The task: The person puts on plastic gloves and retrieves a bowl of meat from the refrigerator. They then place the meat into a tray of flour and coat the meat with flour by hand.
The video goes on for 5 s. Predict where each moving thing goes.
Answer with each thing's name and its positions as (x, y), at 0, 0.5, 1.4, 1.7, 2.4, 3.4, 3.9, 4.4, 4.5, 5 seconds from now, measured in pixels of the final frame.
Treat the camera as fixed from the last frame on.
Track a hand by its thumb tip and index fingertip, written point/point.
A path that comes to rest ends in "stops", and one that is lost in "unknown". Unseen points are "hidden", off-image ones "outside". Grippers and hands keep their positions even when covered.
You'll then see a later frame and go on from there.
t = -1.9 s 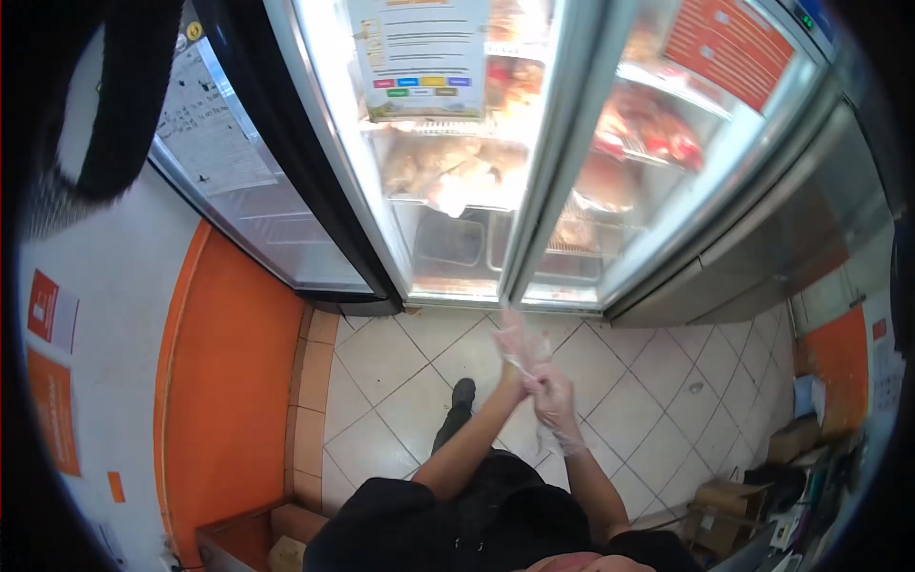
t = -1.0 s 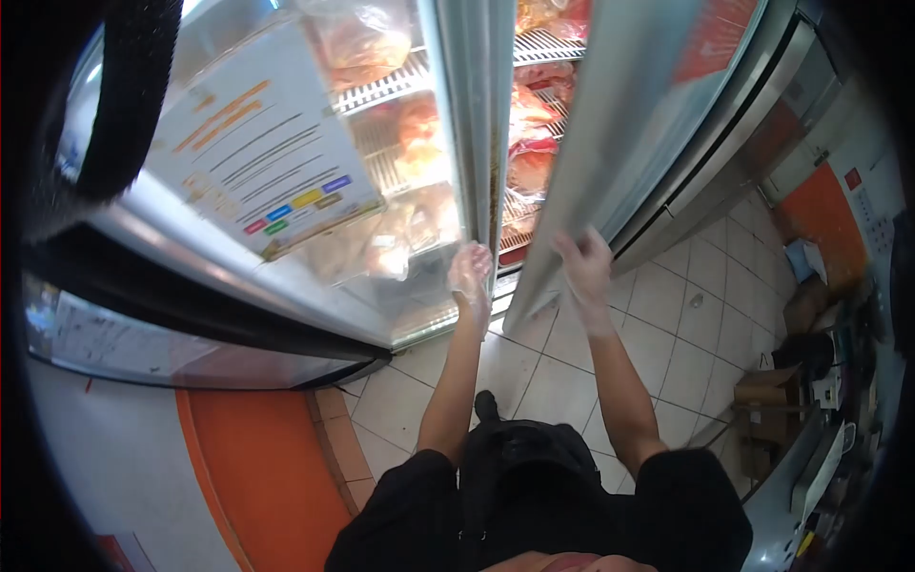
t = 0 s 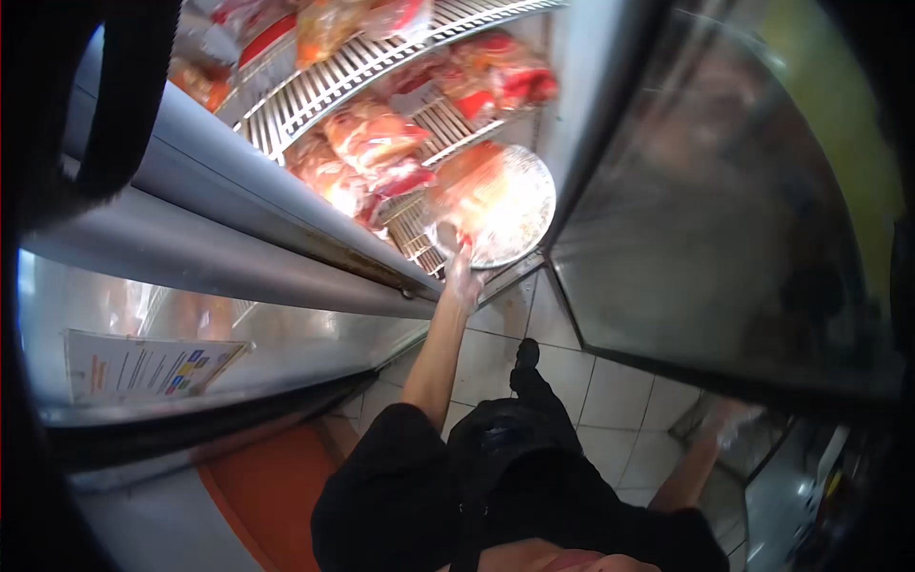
glass refrigerator door with red poster: (722, 229) (539, 139) (608, 225) stops
plastic-wrapped metal bowl of meat: (489, 204) (461, 445) (628, 295) (753, 194) (854, 218) (878, 287) stops
tray of orange breading: hidden hidden hidden hidden (886, 322) (886, 322) (886, 323) (887, 331) (889, 340) (871, 423)
left hand: (475, 243)/(472, 235) (466, 433)/(461, 410) (626, 339)/(613, 322) (755, 228)/(745, 221) (850, 215)/(848, 216) (878, 293)/(876, 293) (886, 281)/(883, 277) (890, 304)/(889, 304) (893, 311)/(893, 311) unknown
right hand: (767, 398)/(756, 372) (565, 425)/(561, 403) (798, 331)/(784, 332) (782, 354)/(779, 350) (809, 320)/(805, 322) (868, 346)/(865, 344) (885, 329)/(881, 330) (886, 349)/(886, 349) (888, 357)/(888, 358) unknown

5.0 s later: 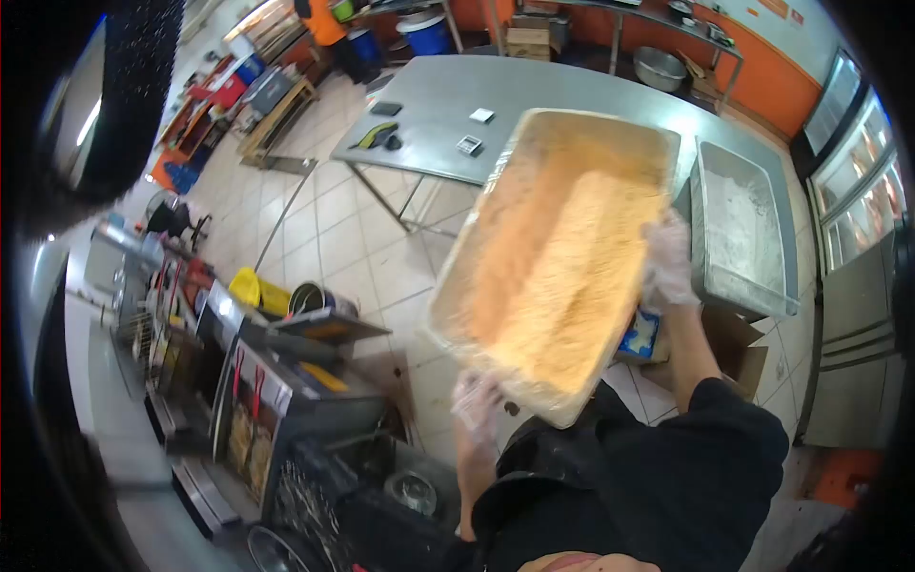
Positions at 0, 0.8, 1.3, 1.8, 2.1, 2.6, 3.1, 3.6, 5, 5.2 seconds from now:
tray of orange breading: (558, 260) (625, 156) (627, 144) hidden hidden hidden hidden hidden hidden hidden
tray of white flour: (741, 229) (741, 229) (736, 240) (676, 409) (452, 552) (387, 571) stops
left hand: (491, 377)/(490, 370) (644, 209)/(643, 212) (718, 163)/(718, 160) (761, 312)/(757, 308) (588, 563)/(593, 555) outside outside outside outside outside
right hand: (642, 224)/(640, 214) (719, 148)/(725, 150) (734, 316)/(737, 318) (551, 475)/(552, 486) (311, 505)/(312, 502) (278, 507)/(280, 502) outside outside outside outside

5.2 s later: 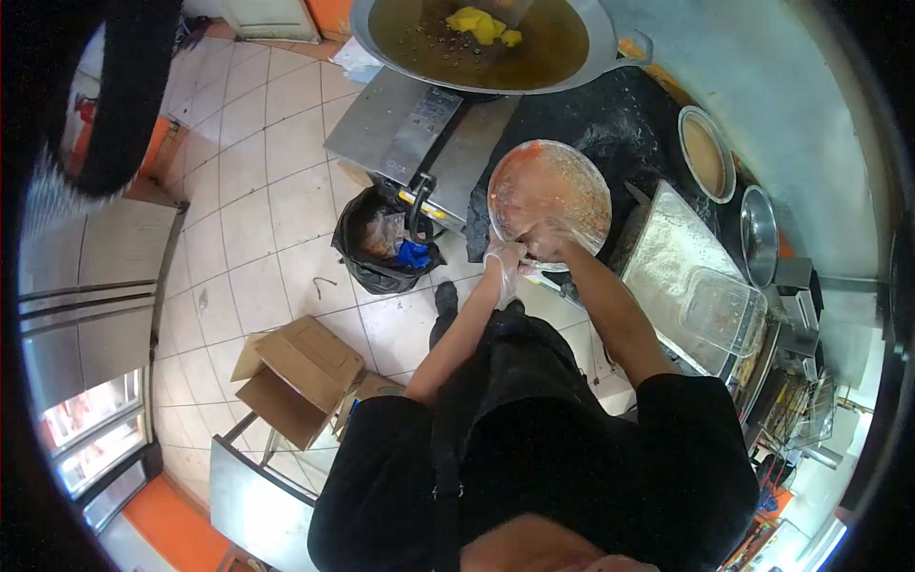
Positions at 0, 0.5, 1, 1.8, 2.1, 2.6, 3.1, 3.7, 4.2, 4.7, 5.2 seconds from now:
plastic-wrapped metal bowl of meat: (549, 203) (552, 204) (551, 204) (552, 209) (548, 204) (547, 206) (554, 180) (542, 199) stops
bunch of raw meat pieces: hidden hidden hidden hidden hidden hidden (578, 218) (675, 252) (662, 258) stops
left hand: (526, 248)/(511, 229) (528, 244)/(505, 226) (531, 251)/(512, 228) (536, 253)/(521, 239) (520, 246)/(497, 215) (507, 230)/(512, 228) (560, 223)/(553, 216) (537, 244)/(528, 237) (538, 243)/(506, 210) stops
right hand: (524, 249)/(520, 241) (526, 247)/(534, 239) (526, 241)/(528, 233) (529, 242)/(533, 234) (522, 251)/(523, 236) (512, 243)/(517, 236) (593, 193)/(601, 187) (704, 237)/(694, 229) (556, 220)/(551, 217) (580, 216)/(580, 212) (700, 244)/(693, 234)

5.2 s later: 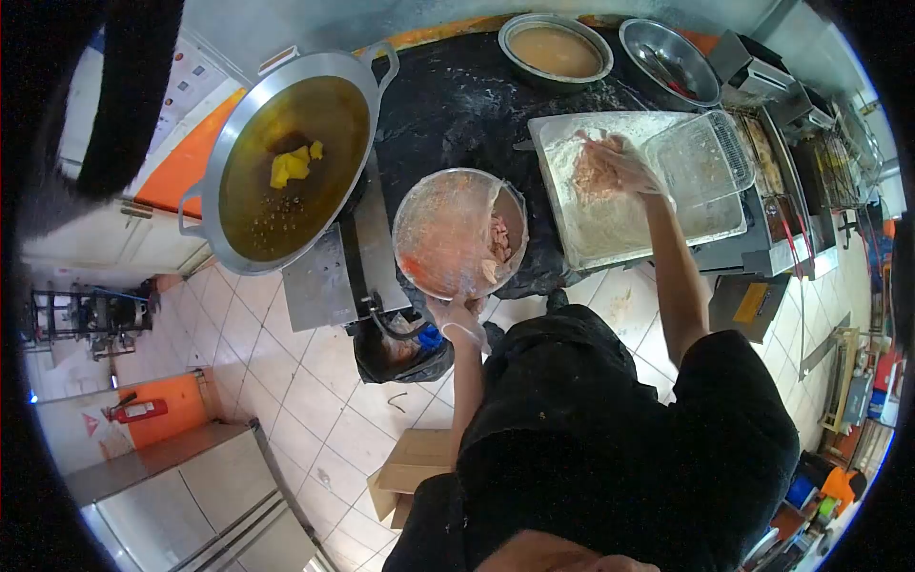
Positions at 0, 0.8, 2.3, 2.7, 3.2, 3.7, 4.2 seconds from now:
left hand: (465, 292)/(430, 285) (469, 292)/(431, 277) (506, 266)/(499, 238) (593, 234)/(580, 236) (571, 164)/(576, 162) (587, 147)/(585, 163) (584, 155)/(579, 167)
right hand: (597, 152)/(586, 147) (498, 251)/(498, 247) (670, 186)/(665, 185) (634, 214)/(621, 207) (607, 171)/(604, 163) (626, 143)/(616, 147) (621, 164)/(611, 159)

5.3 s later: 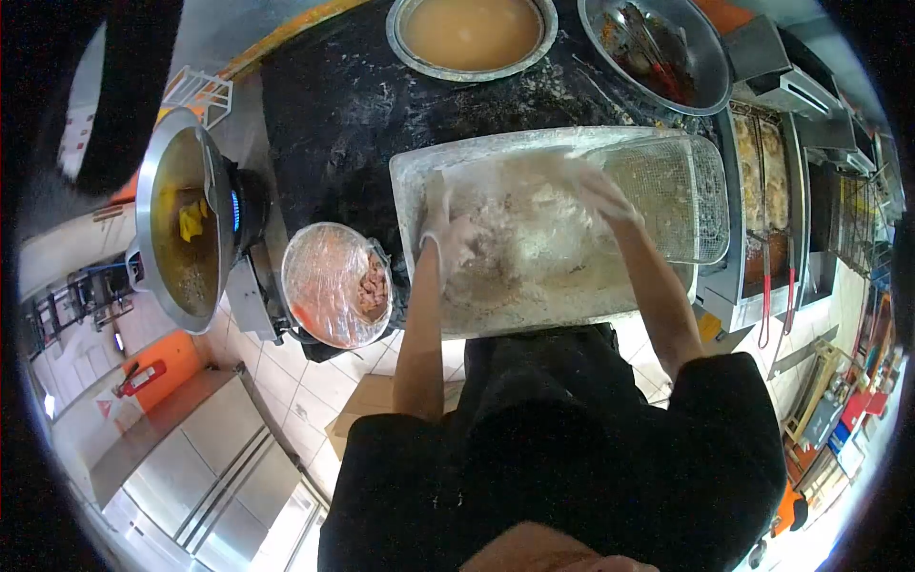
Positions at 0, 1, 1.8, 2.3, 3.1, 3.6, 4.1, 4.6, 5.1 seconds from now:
wire mesh basket: (659, 199) (659, 199) (659, 199) (673, 187) (666, 222) stops
bunch of raw meat pieces: (500, 236) (506, 228) (516, 232) (508, 233) (511, 232) (509, 219) (509, 213) (502, 203) (500, 212)
left hand: (468, 208)/(467, 200) (474, 206)/(468, 190) (498, 213)/(490, 198) (498, 246)/(476, 217) (507, 229)/(486, 213) (503, 219)/(495, 194) (475, 171)/(475, 169) (511, 197)/(505, 189) (474, 203)/(466, 195)
right hand: (545, 185)/(539, 179) (541, 179)/(538, 178) (518, 215)/(522, 195) (627, 256)/(629, 252) (537, 243)/(537, 226) (522, 215)/(506, 209) (524, 178)/(526, 169) (517, 217)/(510, 206) (554, 159)/(538, 162)

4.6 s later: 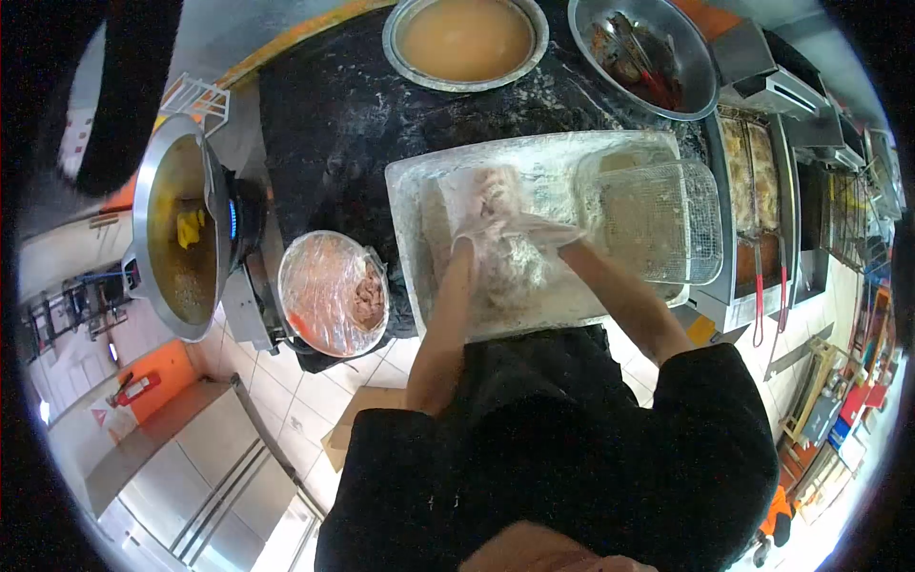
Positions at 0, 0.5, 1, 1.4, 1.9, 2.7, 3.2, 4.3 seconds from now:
bunch of raw meat pieces: (496, 210) (493, 220) (499, 239) (487, 213) (495, 232) stops
left hand: (505, 205)/(499, 197) (468, 212)/(460, 204) (482, 220)/(477, 224) (445, 206)/(466, 206) (456, 212)/(463, 213) (479, 208)/(474, 214) (479, 244)/(482, 243) (478, 197)/(466, 195)
right hand: (511, 223)/(504, 213) (546, 167)/(531, 170) (522, 223)/(514, 215) (517, 214)/(508, 199) (525, 234)/(508, 222) (502, 212)/(492, 202) (525, 251)/(513, 237) (528, 222)/(504, 197)

